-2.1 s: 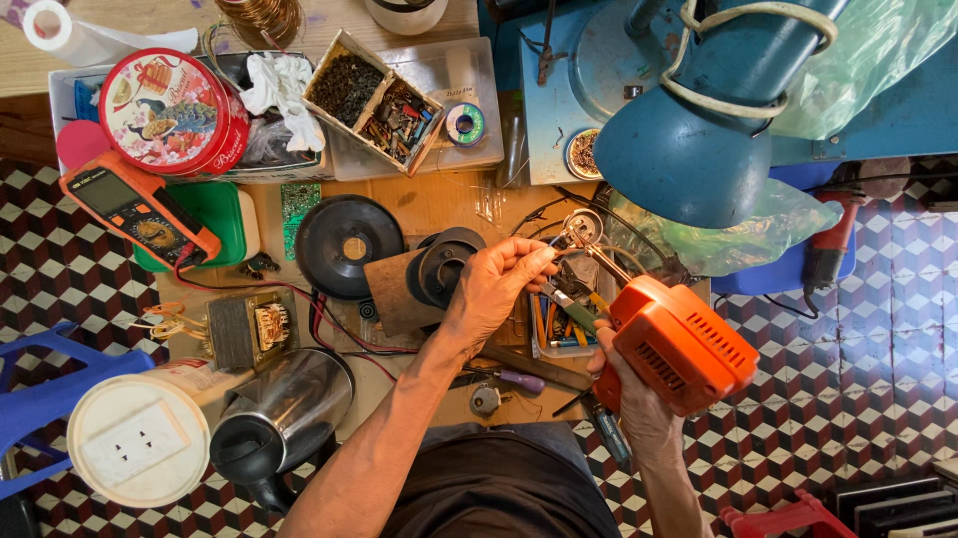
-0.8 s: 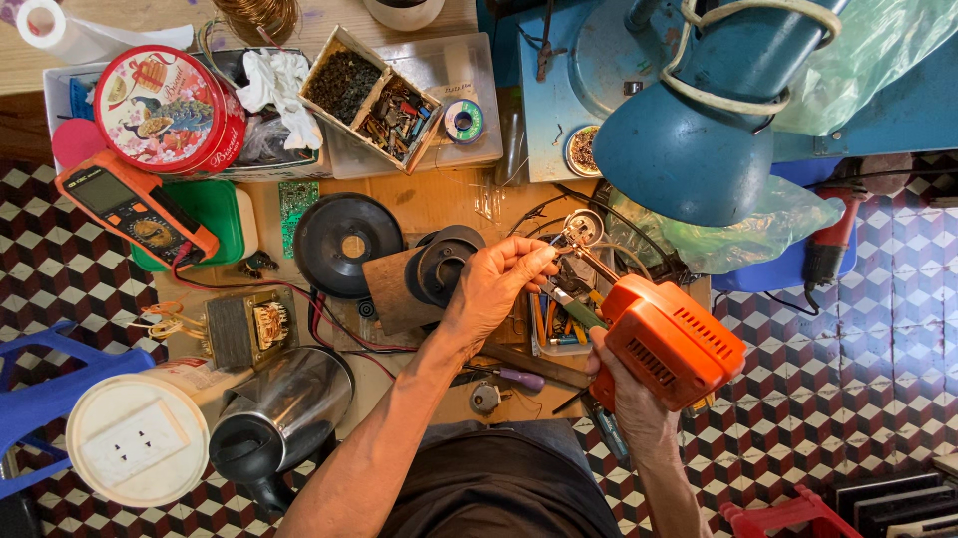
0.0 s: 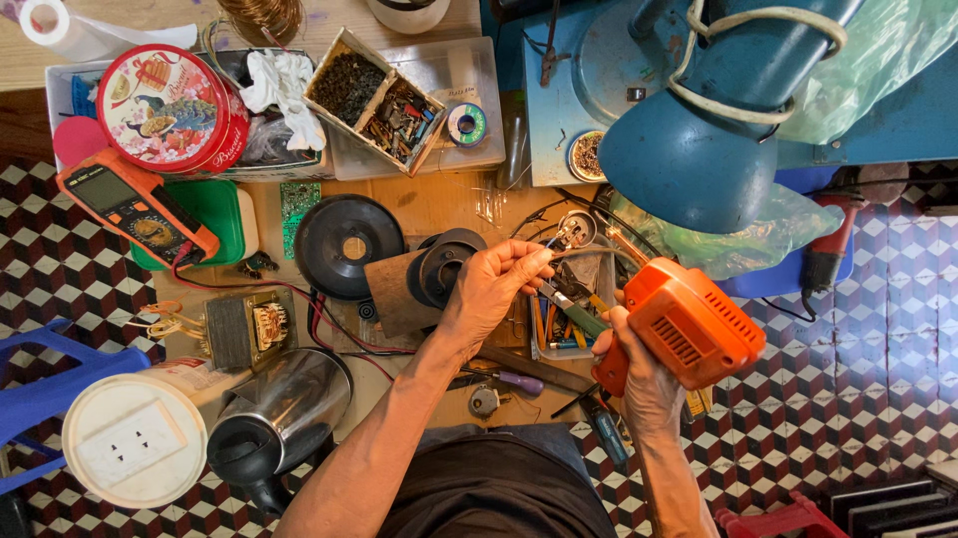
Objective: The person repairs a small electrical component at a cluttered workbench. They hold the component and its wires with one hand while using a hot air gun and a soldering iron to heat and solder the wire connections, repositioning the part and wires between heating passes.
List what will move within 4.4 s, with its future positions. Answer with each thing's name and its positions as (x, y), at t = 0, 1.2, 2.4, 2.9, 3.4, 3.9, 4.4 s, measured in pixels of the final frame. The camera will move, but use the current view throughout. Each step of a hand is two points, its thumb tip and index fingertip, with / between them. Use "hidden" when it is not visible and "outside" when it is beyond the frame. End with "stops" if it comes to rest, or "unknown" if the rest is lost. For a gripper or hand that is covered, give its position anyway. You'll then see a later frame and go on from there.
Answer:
orange soldering gun: (684, 326) (636, 249) (649, 310) (638, 317) (628, 319) stops
small round connector with attached cord: (576, 229) (468, 171) (426, 201) (464, 243) (471, 237) (459, 208) (491, 246)
left hand: (539, 256)/(548, 259) (448, 213)/(450, 212) (396, 237)/(410, 236) (431, 263)/(440, 264) (442, 256)/(436, 252) (436, 259)/(431, 249) (444, 277)/(445, 263)
right hand: (611, 325)/(622, 303) (575, 256)/(583, 245) (589, 307)/(594, 298) (577, 318)/(588, 302) (569, 327)/(578, 306) stops

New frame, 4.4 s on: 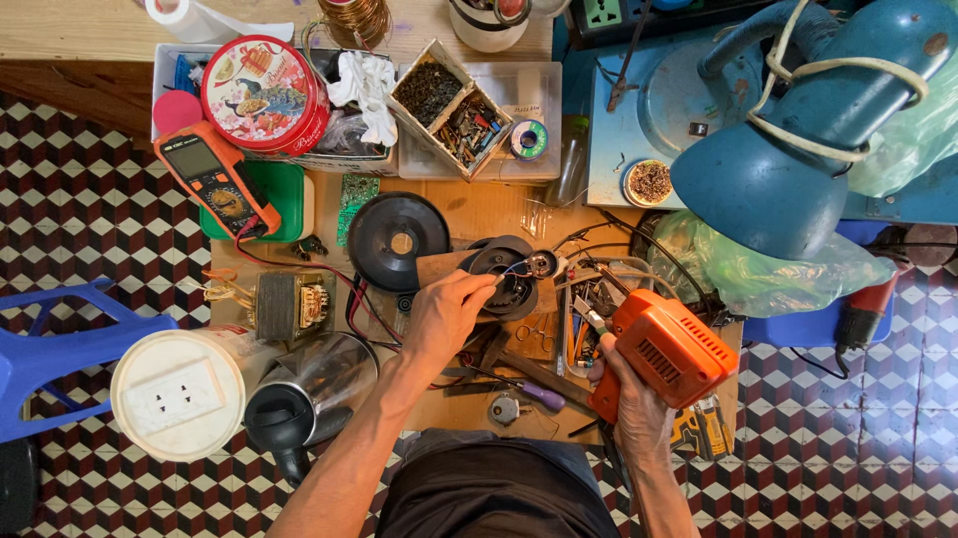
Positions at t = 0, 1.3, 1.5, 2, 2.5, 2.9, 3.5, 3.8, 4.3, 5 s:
orange soldering gun: (666, 351) (668, 353) (674, 357) (680, 359) (673, 360) (665, 357) (665, 330) (654, 345) (636, 376) (658, 377)
small round connector with attached cord: (540, 265) (546, 239) (547, 238) (541, 234) (535, 250) (545, 259) stops
left hand: (490, 288)/(491, 274) (536, 307)/(505, 238) (502, 283)/(482, 272) (466, 348)/(461, 343) (438, 354)/(434, 346) (452, 308)/(448, 300) (542, 200)/(552, 186) (492, 217)/(502, 202) (507, 217)/(522, 211) (543, 252)/(566, 246)
right hand: (606, 348)/(617, 331) (606, 352)/(617, 334) (614, 352)/(625, 335) (617, 352)/(624, 330) (609, 356)/(622, 333) (606, 352)/(617, 336) (613, 324)/(603, 311) (607, 336)/(599, 326) (581, 363)/(590, 349) (601, 359)/(598, 348)

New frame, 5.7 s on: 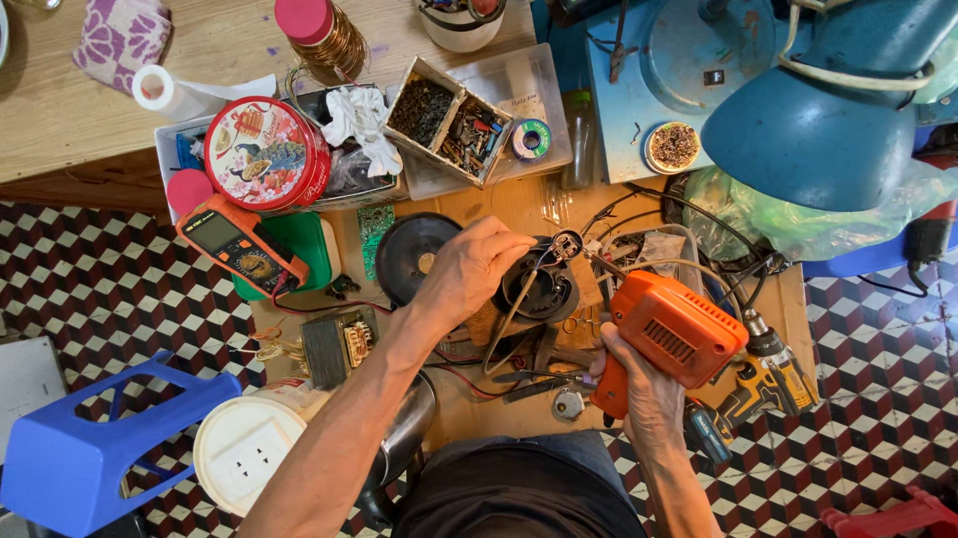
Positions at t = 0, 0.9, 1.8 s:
orange soldering gun: (671, 330) (645, 335) (638, 335)
left hand: (527, 250)/(532, 239) (523, 265)/(518, 262) (524, 265)/(515, 267)
right hand: (609, 334)/(611, 325) (588, 341)/(594, 323) (583, 338)/(589, 331)

